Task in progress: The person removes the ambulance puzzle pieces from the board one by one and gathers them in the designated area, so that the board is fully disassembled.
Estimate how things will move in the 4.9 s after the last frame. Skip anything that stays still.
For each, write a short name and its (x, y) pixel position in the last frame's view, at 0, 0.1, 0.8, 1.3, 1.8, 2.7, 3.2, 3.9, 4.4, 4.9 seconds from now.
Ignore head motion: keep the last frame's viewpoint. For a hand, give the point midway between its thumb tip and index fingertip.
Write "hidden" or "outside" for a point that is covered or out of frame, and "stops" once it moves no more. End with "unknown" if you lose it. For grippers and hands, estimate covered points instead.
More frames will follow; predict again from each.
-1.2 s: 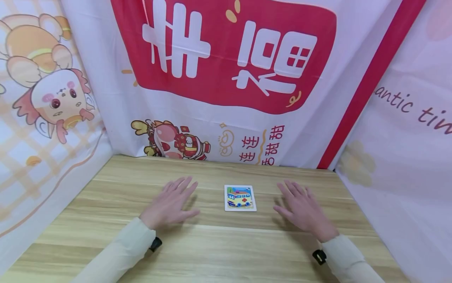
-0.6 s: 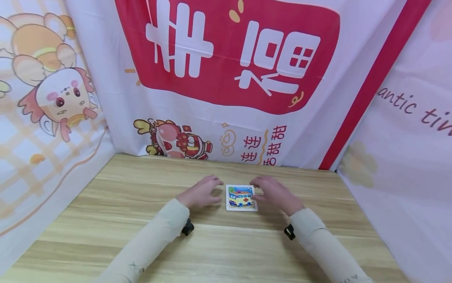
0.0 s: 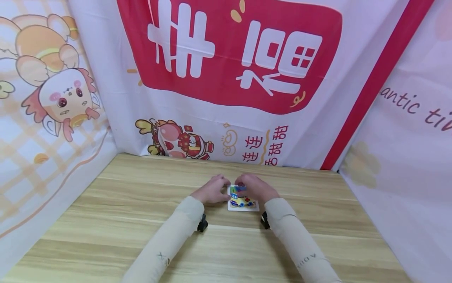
green puzzle piece: (233, 190) (233, 190) (234, 190) (234, 190) (235, 190) (234, 188) (249, 184) (275, 191) stops
right hand: (232, 190) (232, 190) (233, 191) (234, 190) (234, 190) (234, 185) (249, 180) (275, 187) (274, 188) (258, 187)

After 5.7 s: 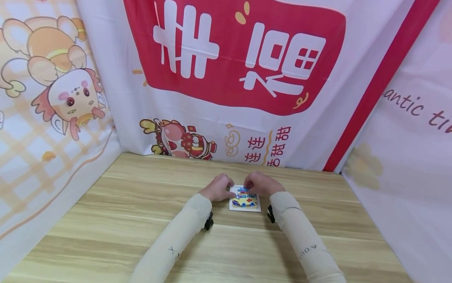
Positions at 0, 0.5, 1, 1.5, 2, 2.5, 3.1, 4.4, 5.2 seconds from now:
blue puzzle piece with red spot: (243, 191) (243, 191) (243, 190) (242, 190) (243, 190) (243, 189) (263, 185) (294, 195) (295, 195)
right hand: (242, 191) (243, 191) (244, 191) (244, 190) (244, 189) (243, 186) (263, 182) (293, 191) (255, 190)

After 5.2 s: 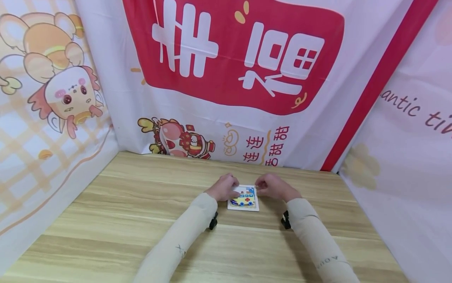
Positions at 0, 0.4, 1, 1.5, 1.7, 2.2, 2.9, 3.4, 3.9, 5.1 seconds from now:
blue corner puzzle piece: (251, 190) (251, 190) (251, 190) (251, 190) (250, 190) (253, 187) (304, 194) (308, 197) stops
right hand: (253, 189) (246, 191) (247, 191) (248, 191) (248, 190) (251, 183) (300, 189) (304, 193) (303, 193) (236, 193)

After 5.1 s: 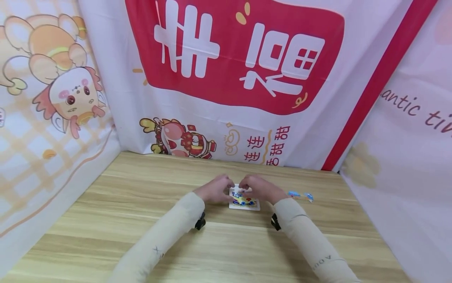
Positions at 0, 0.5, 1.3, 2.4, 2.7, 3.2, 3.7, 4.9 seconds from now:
ambulance windshield puzzle piece: (236, 195) (236, 195) (236, 194) (264, 193) (277, 201) (281, 205) (280, 205) hidden
right hand: (238, 192) (235, 197) (235, 194) (262, 189) (276, 195) (279, 200) (277, 200) (243, 193)

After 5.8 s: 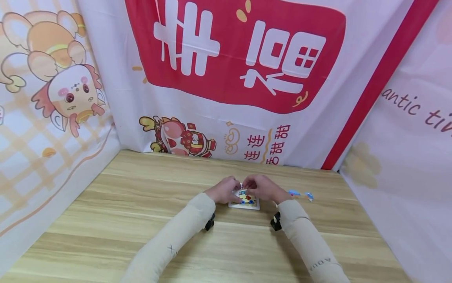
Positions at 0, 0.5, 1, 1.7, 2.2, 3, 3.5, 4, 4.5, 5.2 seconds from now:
yellow puzzle piece with windows: (243, 194) (253, 192) (288, 200) (298, 206) (296, 207) hidden hidden hidden (296, 207) (296, 207)
ambulance rear puzzle piece: (252, 196) (252, 196) (252, 196) (252, 196) (252, 196) (252, 196) (252, 195) (252, 194) (263, 192) (314, 202)
left hand: (238, 194) (238, 194) (238, 194) (238, 194) (239, 194) (247, 193) stops
right hand: (241, 190) (252, 187) (285, 192) (295, 199) (294, 199) (257, 193) (250, 196) (252, 191) (263, 189) (314, 200)

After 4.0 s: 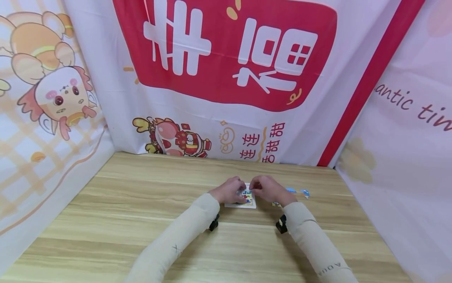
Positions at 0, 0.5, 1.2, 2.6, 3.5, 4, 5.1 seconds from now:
ambulance rear puzzle piece: (247, 193) (258, 191) (309, 200) hidden (308, 205) (308, 205) hidden
puzzle piece with dark blue stripe: hidden hidden hidden (232, 201) (232, 199) (232, 199) (253, 202)
left hand: (243, 194) (243, 194) (243, 194) (227, 194) (227, 198) stops
right hand: (248, 190) (258, 188) (310, 198) (267, 197) (232, 197) (230, 197) (253, 196)

